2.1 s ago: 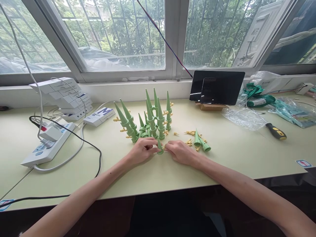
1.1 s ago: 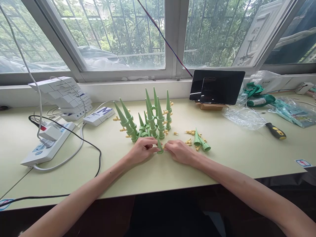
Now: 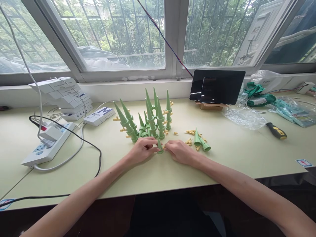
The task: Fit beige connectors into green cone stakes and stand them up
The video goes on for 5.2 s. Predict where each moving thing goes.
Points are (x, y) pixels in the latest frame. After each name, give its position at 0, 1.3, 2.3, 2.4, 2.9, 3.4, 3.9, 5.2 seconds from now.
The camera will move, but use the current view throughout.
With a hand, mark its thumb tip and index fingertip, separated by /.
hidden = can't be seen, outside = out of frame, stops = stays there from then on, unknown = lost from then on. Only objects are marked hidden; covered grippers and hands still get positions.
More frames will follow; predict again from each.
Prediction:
beige connector: (176, 134) (176, 134) (175, 135) (175, 135) (170, 135) (163, 145) stops
left hand: (161, 148)/(159, 151) (152, 138)/(157, 140) (148, 136)/(151, 146) (148, 136)/(151, 146) (149, 139)/(148, 149) (161, 152)/(157, 153) (163, 154)/(160, 154) (159, 150)/(160, 151)
right hand: (166, 149)/(169, 154) (179, 130)/(177, 133) (179, 136)/(178, 139) (179, 136)/(178, 139) (174, 138)/(170, 139) (166, 147)/(164, 147) (163, 151)/(165, 152) (165, 148)/(164, 149)

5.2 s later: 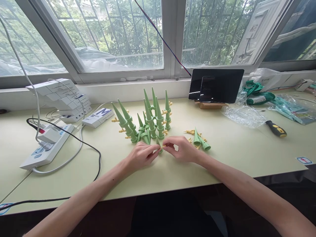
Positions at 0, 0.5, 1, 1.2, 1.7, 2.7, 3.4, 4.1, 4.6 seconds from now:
left hand: (158, 150)/(160, 152) (157, 150)/(157, 151) (159, 148)/(154, 148) (158, 148)/(153, 149) (159, 148)/(152, 151) (159, 149)/(149, 152) stops
right hand: (164, 148)/(164, 150) (168, 147)/(167, 149) (172, 145)/(172, 148) (173, 147)/(172, 150) (172, 147)/(172, 150) (168, 149)/(168, 148) stops

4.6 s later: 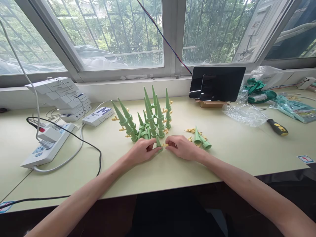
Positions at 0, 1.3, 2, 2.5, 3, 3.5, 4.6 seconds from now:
left hand: (160, 148)/(150, 151) (160, 148)/(150, 150) (160, 148)/(150, 151) (159, 148)/(149, 151) (159, 148)/(150, 151) (159, 147)/(150, 151) (161, 149)/(162, 148)

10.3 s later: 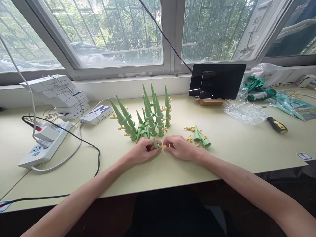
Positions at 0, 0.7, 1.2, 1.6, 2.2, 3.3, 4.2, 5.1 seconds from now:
right hand: (165, 149)/(165, 149) (165, 148)/(165, 149) (166, 148)/(166, 149) (165, 147)/(168, 152) (165, 148)/(169, 151) (164, 149)/(166, 149) (164, 147)/(171, 152) (164, 146)/(168, 151)

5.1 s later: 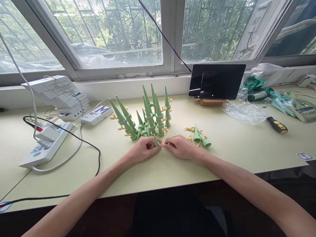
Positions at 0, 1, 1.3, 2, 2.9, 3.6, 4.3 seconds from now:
short green cone stake: (157, 142) (157, 142) (157, 144) (165, 138) (172, 125) stops
left hand: (161, 147)/(162, 145) (159, 148)/(151, 151) (161, 151)/(152, 153) (160, 148)/(158, 150) (159, 146)/(154, 153) stops
right hand: (164, 146)/(168, 151) (165, 141)/(163, 138) (161, 148)/(160, 147) (168, 136)/(173, 140) (172, 123)/(176, 120) (199, 140)/(200, 134) (204, 143)/(206, 139)

